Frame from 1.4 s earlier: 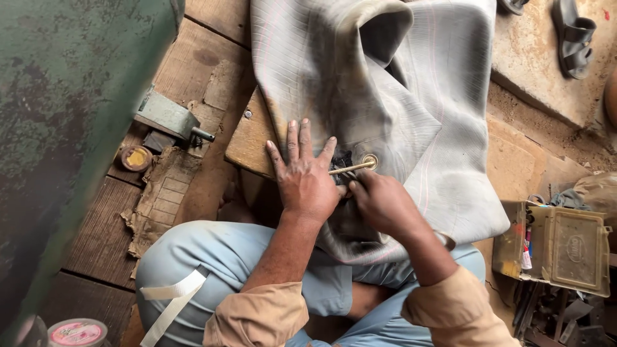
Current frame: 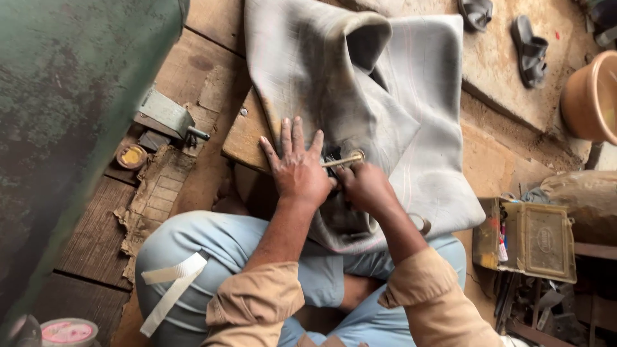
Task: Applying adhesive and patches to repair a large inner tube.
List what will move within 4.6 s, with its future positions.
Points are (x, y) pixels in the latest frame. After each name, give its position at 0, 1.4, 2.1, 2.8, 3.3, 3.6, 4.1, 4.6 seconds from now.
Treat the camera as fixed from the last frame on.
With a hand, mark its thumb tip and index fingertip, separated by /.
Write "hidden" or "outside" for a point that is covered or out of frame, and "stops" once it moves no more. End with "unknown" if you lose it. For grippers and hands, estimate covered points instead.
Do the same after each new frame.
large brass-handled scissors: (384, 200) (406, 224) (399, 248) (426, 302) stops
black rubber strip with white backing: (178, 280) (178, 280) (178, 280) (178, 280) (176, 271) (202, 293) (336, 305) (330, 295)
left hand: (335, 184)/(319, 132) (324, 181)/(318, 132) (320, 183)/(315, 134) (324, 280)/(329, 259) (188, 289)/(166, 280) (218, 309)/(217, 307) (344, 309)/(344, 308) (331, 294)/(332, 296)
right hand: (340, 167)/(344, 183) (341, 180)/(348, 182) (365, 187)/(359, 199) (414, 234)/(420, 229) (386, 262)/(389, 257) (368, 290)/(371, 283) (382, 333)/(378, 324) (373, 335)/(376, 336)

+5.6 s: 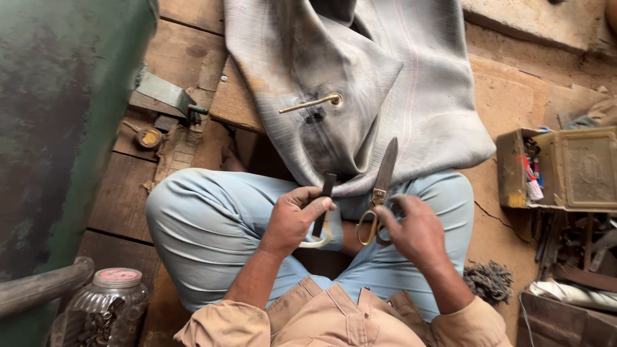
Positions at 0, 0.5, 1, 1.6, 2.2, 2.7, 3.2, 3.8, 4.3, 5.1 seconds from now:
large brass-handled scissors: (379, 195) (375, 197) (377, 199) (350, 209) (350, 204) (349, 204) (361, 191) (374, 172) (367, 172) (367, 172)
black rubber strip with white backing: (321, 214) (308, 212) (309, 198) (306, 203) (311, 207) (309, 207) (301, 218) (295, 239) (333, 214) (333, 214)
small black rubber patch: hidden hidden hidden hidden hidden hidden hidden (366, 147) (361, 151) (358, 160)
left hand: (328, 202)/(332, 198) (316, 190)/(319, 191) (315, 180)/(320, 181) (319, 180)/(324, 181) (328, 188)/(329, 192) (326, 189)/(331, 190) (320, 184)/(322, 186) (355, 217)/(351, 208) (308, 158)/(303, 159) (318, 149)/(308, 127)
right hand: (379, 206)/(389, 199) (375, 213)/(371, 218) (396, 213)/(365, 218) (341, 251)/(365, 240) (336, 246)/(366, 234) (339, 245)/(370, 236) (347, 227)/(371, 218) (387, 170)/(399, 172) (368, 145)/(370, 144) (360, 156)/(366, 150)

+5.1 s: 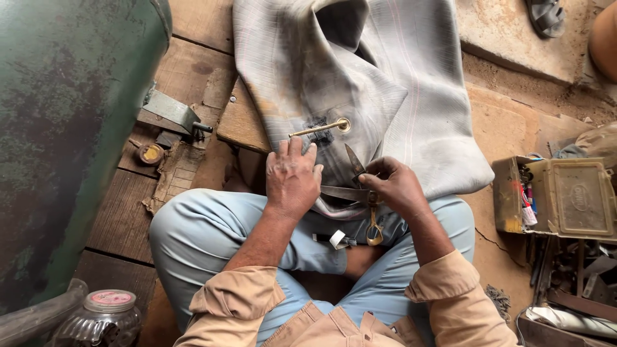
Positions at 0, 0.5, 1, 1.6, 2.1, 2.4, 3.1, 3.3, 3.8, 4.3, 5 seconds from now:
small black rubber patch: (360, 179) (361, 179) (348, 114) (321, 116) (321, 123) stops
left hand: (322, 167)/(312, 145) (327, 172)/(310, 149) (328, 171)/(313, 149) (335, 172)/(318, 154) (337, 173)/(321, 148) (337, 172)/(321, 148) (337, 172)/(321, 145) (338, 171)/(322, 142) (347, 171)/(322, 139) stops
right hand: (362, 175)/(368, 169) (363, 177)/(368, 176) (354, 115)/(357, 107) (319, 113)/(315, 111) (317, 125)/(313, 123) (321, 127)/(315, 124) (323, 125)/(317, 123) (322, 126)/(317, 124) (324, 128)/(318, 127) (317, 124)/(316, 125) (314, 116)/(314, 121)

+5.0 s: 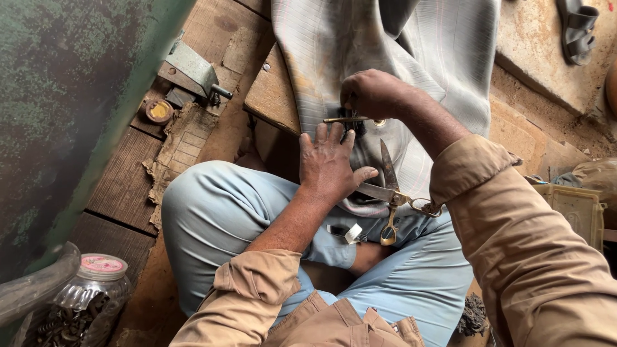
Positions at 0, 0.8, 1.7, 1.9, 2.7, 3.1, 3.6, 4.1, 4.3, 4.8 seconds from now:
large brass-handled scissors: (393, 197) (393, 197) (393, 197) (393, 197) (393, 197) (393, 197) (389, 200) (406, 174) (412, 170) (404, 151)
left hand: (376, 174)/(348, 132) (374, 172)/(347, 132) (372, 172)/(348, 127) (376, 168)/(348, 126) (375, 170)/(345, 121) (366, 151)/(342, 134) (315, 128)/(302, 106) (342, 138)/(333, 104) (343, 148)/(332, 105) (343, 153)/(334, 104)
right hand: (346, 104)/(345, 109) (344, 109)/(345, 109) (348, 108)/(361, 98) (351, 110)/(360, 101) (343, 112)/(358, 109) (371, 96)/(371, 95) (374, 204)/(392, 166) (399, 161)/(393, 162) (378, 146)/(386, 153) (358, 131)/(372, 138)

